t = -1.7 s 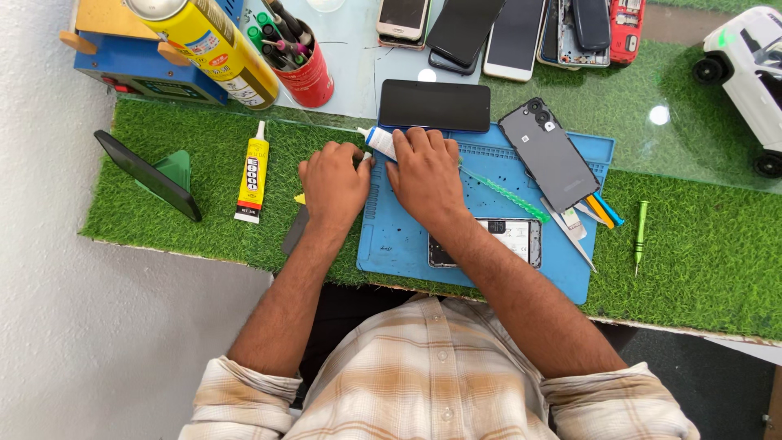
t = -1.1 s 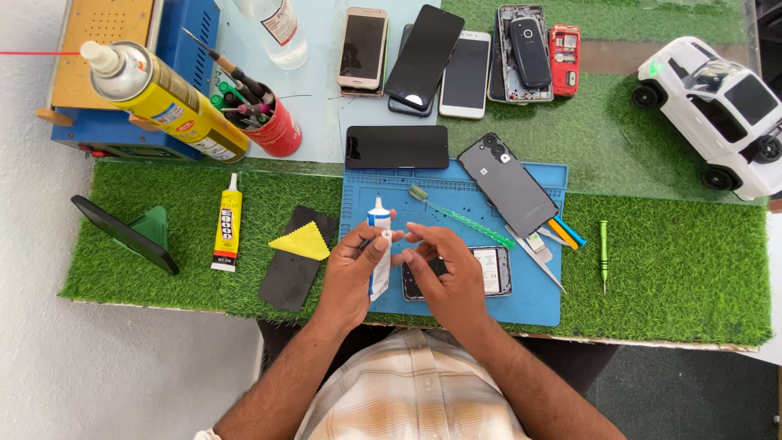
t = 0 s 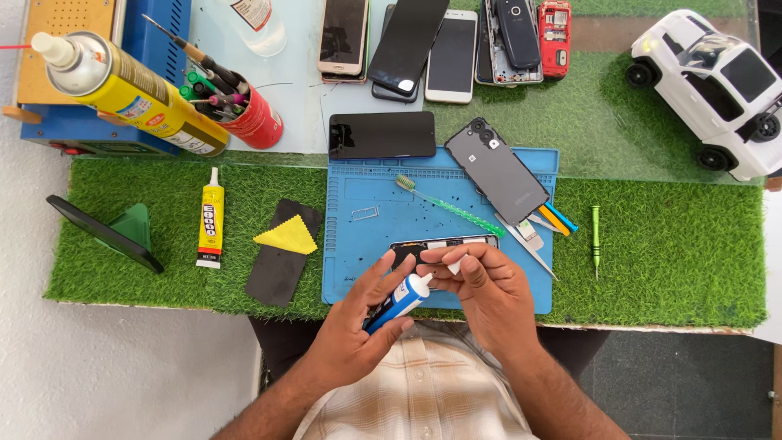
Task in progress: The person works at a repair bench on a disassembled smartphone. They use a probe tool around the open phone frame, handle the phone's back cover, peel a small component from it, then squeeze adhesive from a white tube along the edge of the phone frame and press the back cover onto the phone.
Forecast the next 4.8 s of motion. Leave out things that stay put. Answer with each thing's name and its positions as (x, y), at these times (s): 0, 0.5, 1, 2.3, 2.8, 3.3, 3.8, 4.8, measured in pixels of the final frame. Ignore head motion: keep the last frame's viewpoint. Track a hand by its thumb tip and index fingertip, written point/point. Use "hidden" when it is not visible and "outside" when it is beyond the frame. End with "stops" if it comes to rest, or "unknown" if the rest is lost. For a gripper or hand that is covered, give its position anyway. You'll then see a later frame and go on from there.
small white glue cap: (456, 266) (453, 271) (453, 272) (455, 274) (454, 275) (456, 275) (452, 276) (448, 291)
left hand: (406, 325)/(389, 254) (413, 329)/(398, 257) (413, 330)/(395, 253) (414, 330)/(391, 247) (415, 329)/(392, 248) (414, 328)/(407, 261) (406, 325)/(407, 271) (390, 326)/(409, 296)
right hand: (472, 260)/(449, 261) (469, 263)/(445, 263) (471, 264)/(446, 265) (471, 267)/(449, 267) (471, 268)/(448, 268) (470, 271)/(451, 267) (464, 274)/(449, 266) (455, 296)/(456, 282)

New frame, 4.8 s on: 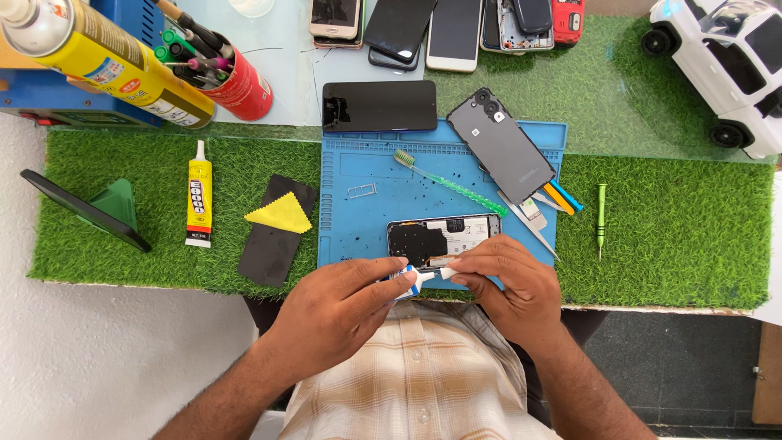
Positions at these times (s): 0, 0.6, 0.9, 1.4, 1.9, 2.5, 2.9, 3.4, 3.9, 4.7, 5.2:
blue and white T-7000 glue tube: (396, 284) (393, 284) (394, 284) (394, 283) (389, 286) (391, 290) (394, 289) (402, 305) (382, 308) (389, 266) (334, 199)
small white glue cap: (447, 273) (448, 269) (448, 268) (447, 268) (443, 273) (443, 277) (448, 280) (432, 299) (429, 300) (429, 259) (356, 182)
left hand: (387, 308)/(407, 277) (384, 307)/(402, 275) (383, 309)/(402, 276) (384, 307)/(402, 276) (382, 309)/(398, 277) (380, 312)/(400, 279) (382, 312)/(406, 281) (392, 321)/(414, 296) (386, 330)/(405, 294) (399, 279)/(417, 244) (339, 218)/(344, 175)
right hand: (454, 277)/(456, 263) (455, 274)/(459, 262) (454, 273)/(457, 262) (454, 272)/(455, 260) (447, 280)/(452, 263) (452, 281)/(450, 272) (445, 281)/(455, 273) (422, 303)/(444, 297) (429, 313)/(435, 291) (438, 266)/(439, 251) (479, 186)/(497, 162)

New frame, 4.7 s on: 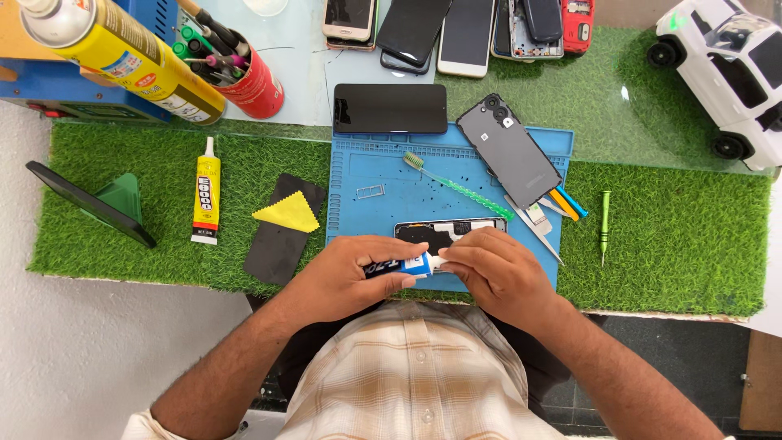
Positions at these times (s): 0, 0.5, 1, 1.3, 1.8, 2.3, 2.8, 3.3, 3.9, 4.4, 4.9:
blue and white T-7000 glue tube: (398, 266) (343, 199) (285, 175) stops
small white glue cap: (439, 260) (365, 183) (320, 139) stops
phone back cover, pale pink outside and dark inside: (508, 150) (507, 150) (501, 159) (457, 209) (499, 251) (724, 265) (608, 239) (549, 158) (450, 261) (435, 256) (433, 253)
open phone frame with exposed internals: (450, 238) (450, 238) (450, 238) (450, 238) (450, 238) (448, 244) (435, 252) (438, 252) (438, 252) hidden hidden
left hand: (406, 280)/(424, 245) (345, 218)/(352, 175) (340, 181)/(340, 168) (405, 198)/(413, 208) (416, 214)/(433, 192) (401, 290)/(400, 209) (386, 285)/(388, 205) (354, 269)/(362, 238) (388, 294)/(385, 215) (390, 289)/(389, 220) (393, 285)/(388, 220)
right hand: (445, 268)/(447, 253) (484, 189)/(503, 166) (487, 203)/(544, 133) (453, 265)/(514, 187) (553, 252)/(480, 245) (762, 310)/(692, 260) (628, 267)/(566, 220) (562, 198)/(527, 153) (469, 299)/(484, 225) (456, 289)/(463, 218) (453, 287)/(462, 216)

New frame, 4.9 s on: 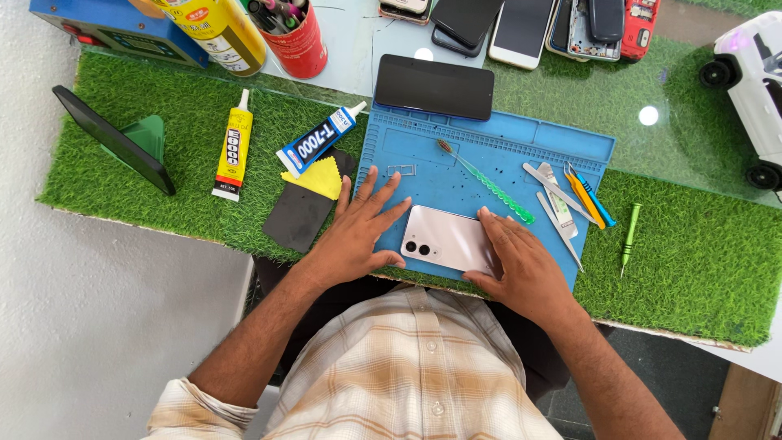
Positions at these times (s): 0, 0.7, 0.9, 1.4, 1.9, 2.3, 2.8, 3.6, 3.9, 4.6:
left hand: (403, 269)/(407, 203) (404, 251)/(407, 208) (404, 252)/(406, 210) (404, 252)/(410, 206) (403, 249)/(414, 206) (404, 249)/(411, 204) (403, 252)/(407, 230) (405, 253)/(411, 216) (402, 251)/(412, 208) (397, 251)/(399, 208)
right hand: (463, 279)/(484, 209) (465, 278)/(469, 227) (465, 278)/(466, 231) (464, 280)/(462, 232) (452, 268)/(460, 230) (433, 264)/(435, 218) (436, 267)/(429, 214) (437, 272)/(425, 208) (436, 272)/(425, 209) (467, 277)/(489, 225)

